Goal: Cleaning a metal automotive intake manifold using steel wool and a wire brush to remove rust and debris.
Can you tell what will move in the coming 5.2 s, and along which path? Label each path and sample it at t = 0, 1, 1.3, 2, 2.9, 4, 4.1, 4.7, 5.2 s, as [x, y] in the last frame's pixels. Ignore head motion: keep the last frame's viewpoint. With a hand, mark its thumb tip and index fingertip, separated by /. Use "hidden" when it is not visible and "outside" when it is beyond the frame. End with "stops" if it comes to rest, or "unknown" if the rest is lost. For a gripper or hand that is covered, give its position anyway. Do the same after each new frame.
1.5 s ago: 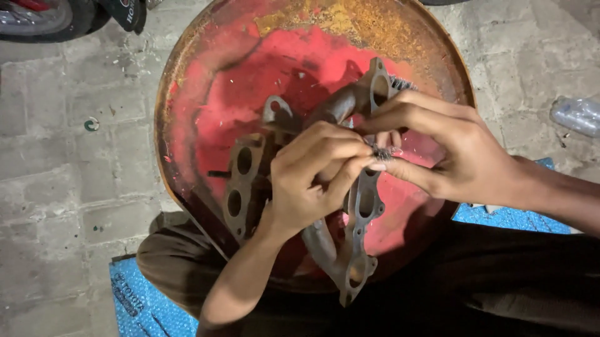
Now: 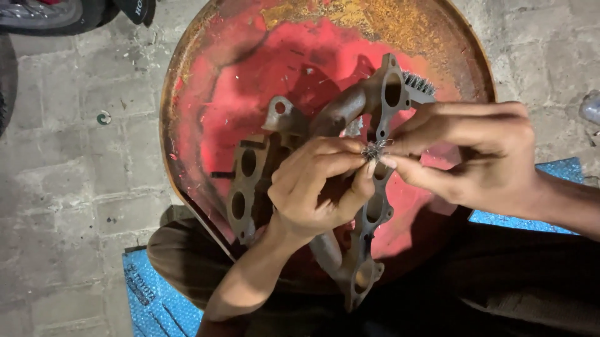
small steel wool tuft on a thin metal stem: [374, 151] [359, 134] [360, 124] [362, 135] [391, 162] [425, 141] [420, 144] [389, 152] [373, 148]
left hand: [373, 163]/[357, 159] [357, 154]/[338, 147] [353, 146]/[340, 143] [364, 162]/[335, 149] [309, 141]/[346, 138] [305, 126]/[313, 99] [303, 126]/[309, 103] [298, 126]/[306, 115] [288, 112]/[305, 125]
right hand: [391, 164]/[398, 151] [358, 170]/[363, 137] [362, 154]/[366, 122] [367, 160]/[377, 130] [407, 173]/[401, 146] [446, 152]/[437, 133] [442, 158]/[433, 139] [420, 163]/[410, 149] [411, 167]/[394, 146]

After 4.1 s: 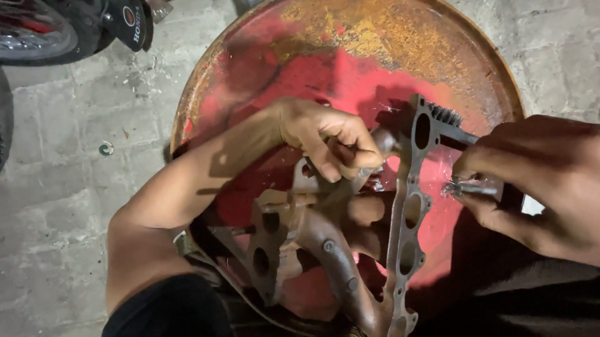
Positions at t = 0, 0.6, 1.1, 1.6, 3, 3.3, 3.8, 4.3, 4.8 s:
small steel wool tuft on a thin metal stem: [453, 188] [415, 194] [398, 190] [378, 186] [384, 171] [385, 169] [380, 156] [373, 146] [364, 161]
left hand: [327, 177]/[332, 150] [323, 178]/[328, 162] [314, 168]/[327, 172] [330, 176]/[370, 190] [367, 172]/[354, 198] [368, 169]/[351, 197] [363, 184]/[393, 149] [388, 188]/[365, 186] [381, 178]/[364, 167]
right hand: [477, 203]/[469, 185] [451, 205]/[440, 192] [442, 211]/[423, 189] [412, 203]/[408, 184] [407, 176]/[409, 164] [419, 179]/[411, 162] [411, 165]/[416, 157] [396, 172]/[406, 165] [385, 185]/[395, 158]

